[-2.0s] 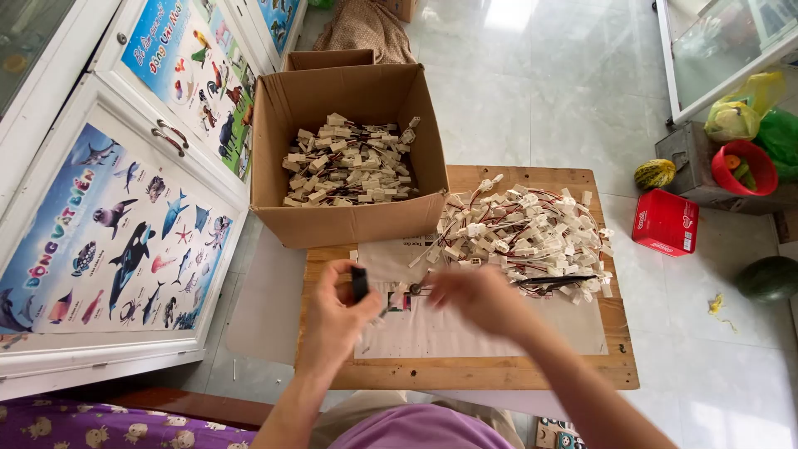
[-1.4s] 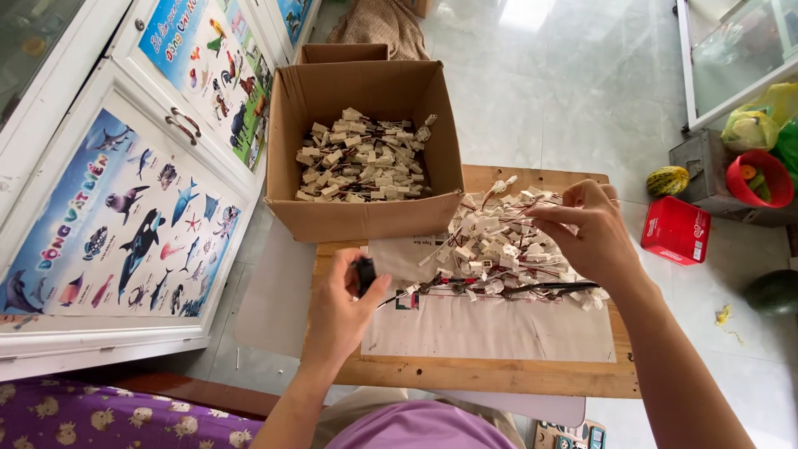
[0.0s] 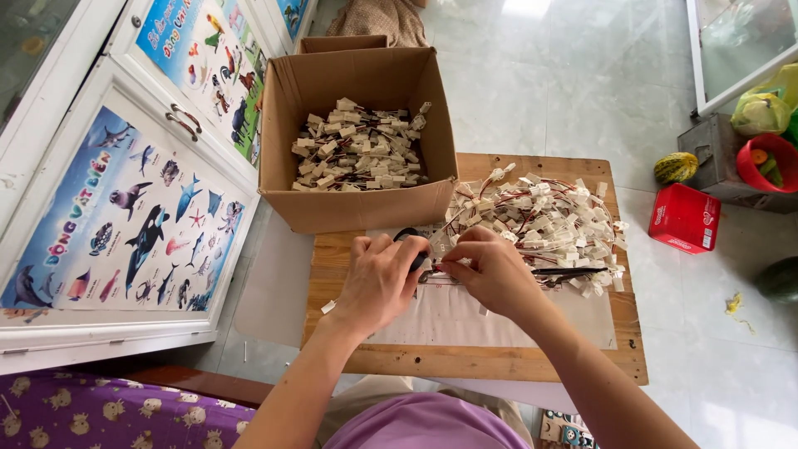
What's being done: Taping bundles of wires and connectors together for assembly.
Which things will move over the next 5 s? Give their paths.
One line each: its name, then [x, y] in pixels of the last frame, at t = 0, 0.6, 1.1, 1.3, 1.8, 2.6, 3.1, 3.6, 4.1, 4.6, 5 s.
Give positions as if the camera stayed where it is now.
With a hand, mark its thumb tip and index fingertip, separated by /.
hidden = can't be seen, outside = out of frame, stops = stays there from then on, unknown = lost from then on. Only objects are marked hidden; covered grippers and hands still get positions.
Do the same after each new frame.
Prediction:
black electrical tape roll: [411, 247] [450, 292] [452, 288] [450, 282] [449, 273] [457, 264] [474, 260] [441, 311] [433, 310] [430, 310] [423, 349]
wire bundle with white connectors: [433, 269] [450, 268] [456, 266] [458, 268] [453, 262] [443, 273] [449, 264] [432, 277] [426, 300] [433, 284] [423, 313]
left hand: [420, 270]/[422, 249] [451, 286]/[400, 233] [454, 266]/[406, 219] [452, 267]/[420, 214] [451, 245]/[433, 229] [441, 290]/[442, 278] [441, 271]/[455, 255] [449, 270]/[448, 239] [433, 315]/[425, 260] [432, 296]/[447, 299] [427, 314]/[432, 317]
right hand: [443, 269]/[442, 261] [465, 279]/[462, 272] [466, 280]/[460, 279] [464, 283]/[461, 278] [470, 270]/[463, 259] [474, 282]/[465, 283] [463, 290]/[457, 293] [458, 299]/[449, 302] [448, 296]/[446, 300] [444, 292]/[441, 283] [447, 303]/[444, 296]

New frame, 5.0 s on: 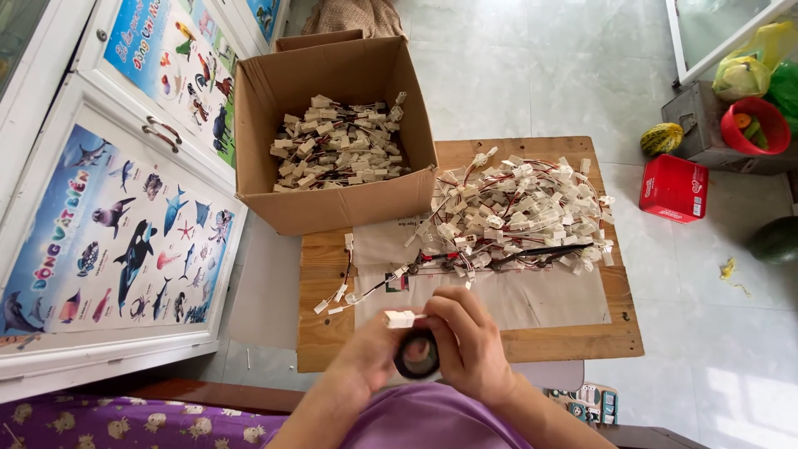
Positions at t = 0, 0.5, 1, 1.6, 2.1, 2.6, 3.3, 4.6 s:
black electrical tape roll: [418, 353] [384, 282] [346, 260] [392, 243] [424, 204] [385, 250] [443, 283] [438, 256]
wire bundle with white connectors: [414, 318] [416, 292] [356, 281] hidden hidden hidden [363, 277] [363, 277]
wire bundle with white connectors: hidden hidden hidden [516, 221] [454, 236] [427, 256] [445, 260] [440, 268]
left hand: [419, 318]/[425, 320] [419, 287]/[403, 269] [376, 264]/[351, 250] [426, 246]/[409, 226] [461, 212]/[440, 185] [415, 250]/[397, 236] [443, 272]/[390, 230] [406, 237]/[394, 210]
right hand: [435, 308]/[432, 301] [425, 310]/[423, 308] [484, 243]/[477, 218] [524, 200]/[522, 168] [464, 228]/[465, 191] [448, 257]/[445, 250] [460, 271]/[460, 266] [465, 277]/[458, 267]

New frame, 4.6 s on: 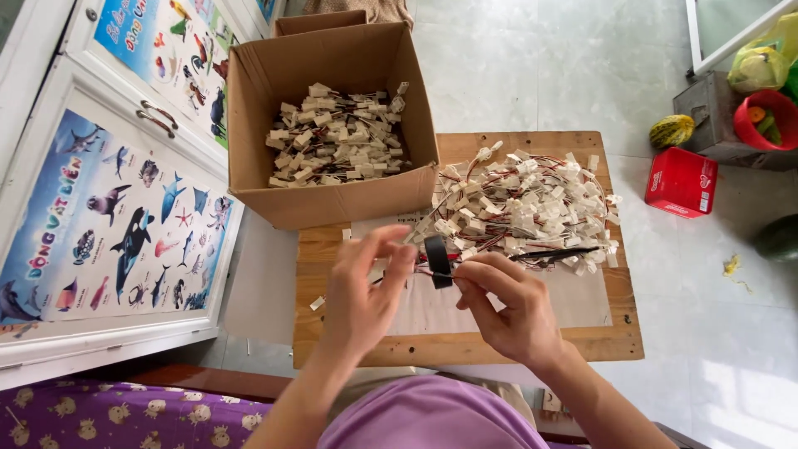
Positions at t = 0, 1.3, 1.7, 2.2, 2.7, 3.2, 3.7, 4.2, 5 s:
black electrical tape roll: [438, 262] [465, 283] [444, 288] [431, 334] [416, 277] [393, 270] [343, 257] [441, 236] [383, 255]
wire bundle with white connectors: [439, 274] [437, 278] [425, 285] [437, 311] [439, 312] [423, 299] [365, 274] hidden hidden
wire bundle with white connectors: hidden hidden hidden hidden hidden hidden hidden [502, 228] [423, 262]
left hand: [404, 242]/[393, 215] [426, 300]/[439, 262] [440, 316]/[438, 283] [436, 317]/[439, 312] [429, 293]/[426, 264] [423, 281]/[405, 261] [376, 268]/[341, 242] [470, 246]/[450, 220] [407, 261]/[394, 246]
right hand: [465, 284]/[458, 273] [464, 302]/[454, 300] [457, 305]/[457, 307] [451, 315]/[447, 305] [443, 317]/[432, 319] [425, 323]/[422, 317] [490, 251]/[479, 249] [516, 233]/[507, 228] [438, 271]/[439, 266]

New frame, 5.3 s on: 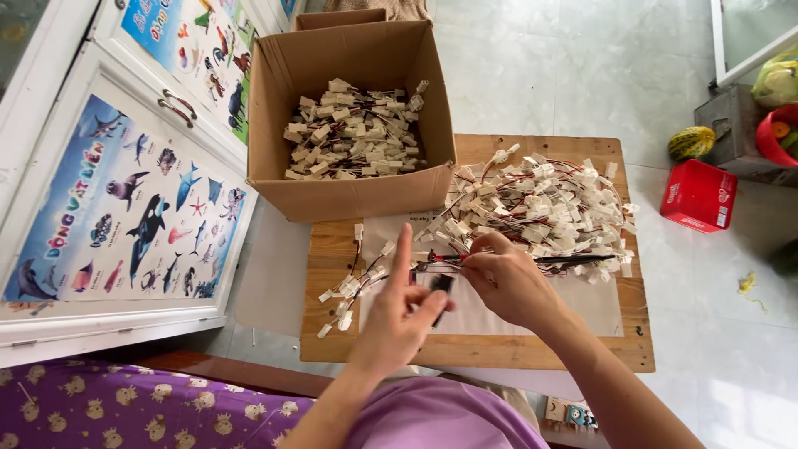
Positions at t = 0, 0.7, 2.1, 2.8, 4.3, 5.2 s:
black electrical tape roll: [439, 298] [451, 286] [472, 282] [459, 284] [398, 257] [376, 240]
wire bundle with white connectors: [446, 263] [465, 262] [463, 260] [454, 277] [421, 298] [382, 305]
left hand: [436, 291]/[421, 239] [452, 264]/[402, 216] [457, 300]/[452, 249] [464, 308]/[445, 249] [426, 270]/[403, 239] [407, 246]/[379, 220]
right hand: [465, 274]/[461, 265] [465, 279]/[458, 267] [482, 268]/[475, 271] [482, 293]/[471, 297] [436, 306]/[426, 296] [506, 223]/[505, 224]

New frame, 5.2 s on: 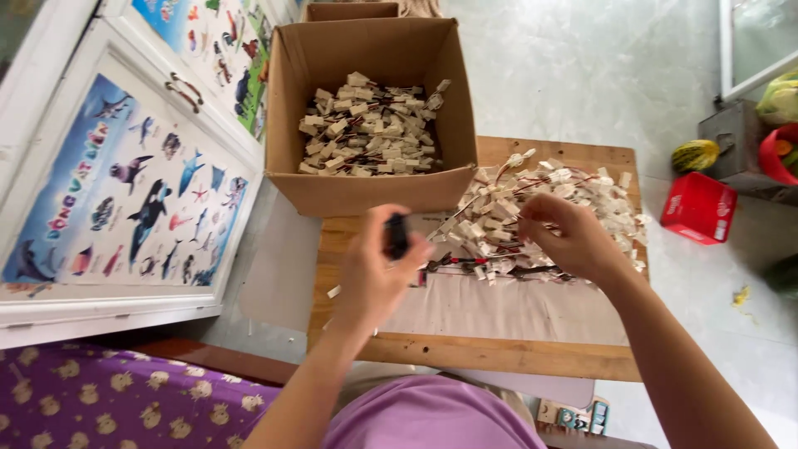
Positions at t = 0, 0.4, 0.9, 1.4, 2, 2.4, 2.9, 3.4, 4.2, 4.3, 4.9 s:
black electrical tape roll: [395, 236] [411, 235] [415, 243] [466, 287] [465, 285] [474, 254] [462, 278] [471, 287] [476, 277] [474, 271] [446, 320]
wire bundle with white connectors: [432, 301] [414, 303] [414, 303] [414, 303] [414, 303] [414, 303] [414, 303] hidden hidden hidden hidden
wire bundle with white connectors: [521, 224] [453, 254] [449, 259] [461, 262] [472, 262] [469, 244] [489, 266] [487, 255] [463, 274] [448, 280] [459, 293]
left hand: [426, 243]/[399, 216] [440, 250]/[419, 219] [435, 257]/[421, 223] [469, 280]/[414, 225] [468, 264]/[425, 213] [439, 234]/[429, 207] [484, 261]/[477, 219] [484, 308]/[459, 275] [466, 306]/[460, 258] [462, 305]/[465, 275] [458, 324]/[464, 293]
right hand: [523, 226]/[521, 226] [464, 255]/[456, 251] [464, 264]/[459, 258] [483, 272]/[474, 268] [483, 282]/[478, 274] [495, 260]/[490, 248] [484, 296]/[478, 288] [508, 265]/[498, 266] [493, 293]/[481, 291] [476, 308]/[467, 308] [464, 309]/[460, 295]

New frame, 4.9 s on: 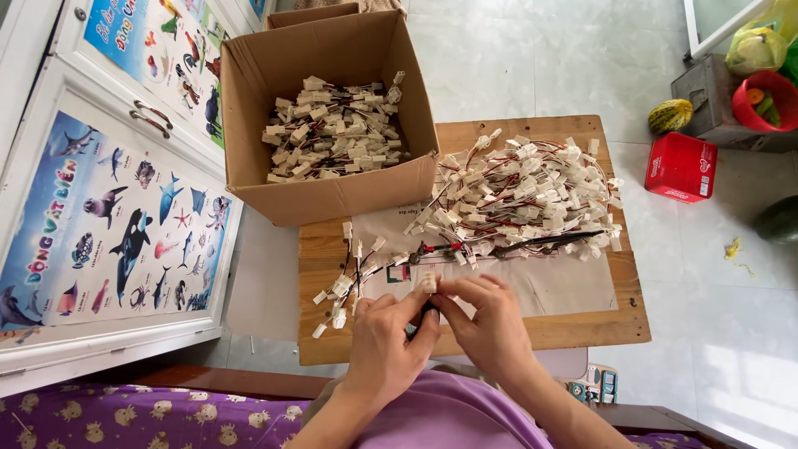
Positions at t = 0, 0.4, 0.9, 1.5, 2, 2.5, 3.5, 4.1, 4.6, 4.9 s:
black electrical tape roll: [421, 314] [409, 315] [394, 281] [403, 261] [341, 243] [458, 245] [382, 240] [434, 285] [442, 277] [437, 275]
wire bundle with white connectors: [429, 287] [421, 296] [442, 289] [434, 285] [364, 290] stops
wire bundle with white connectors: hidden hidden hidden hidden [487, 258] [483, 249] [424, 249] [432, 255] [441, 252] [441, 252]
left hand: [433, 317]/[437, 285] [424, 308]/[420, 312] [402, 277]/[403, 269] [439, 268]/[412, 245] [376, 257]/[338, 229] [483, 260]/[465, 227] [413, 242]/[392, 219] [437, 279]/[387, 221] [439, 260]/[384, 214] [442, 255]/[392, 207]
right hand: [438, 302]/[434, 288] [437, 307]/[434, 301] [452, 296]/[440, 290] [436, 301]/[434, 307] [478, 262]/[484, 258] [487, 265]/[495, 244] [440, 253]/[437, 245] [454, 265]/[449, 257] stops

